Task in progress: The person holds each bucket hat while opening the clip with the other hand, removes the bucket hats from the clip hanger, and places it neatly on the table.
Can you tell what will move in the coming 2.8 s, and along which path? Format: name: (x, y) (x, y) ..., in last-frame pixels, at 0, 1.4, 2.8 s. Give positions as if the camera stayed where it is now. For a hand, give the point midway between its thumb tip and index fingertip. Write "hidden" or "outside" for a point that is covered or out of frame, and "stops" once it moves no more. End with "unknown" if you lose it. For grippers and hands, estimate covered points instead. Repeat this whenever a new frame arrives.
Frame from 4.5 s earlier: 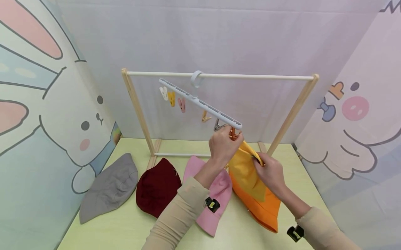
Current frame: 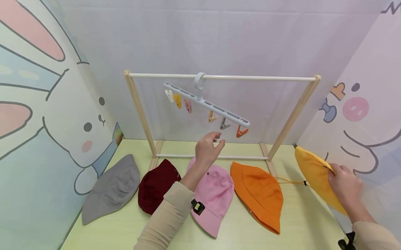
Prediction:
yellow bucket hat: (318, 177) (303, 185) (309, 194)
left hand: (222, 138) (204, 145) (179, 153)
right hand: (335, 170) (311, 185) (294, 195)

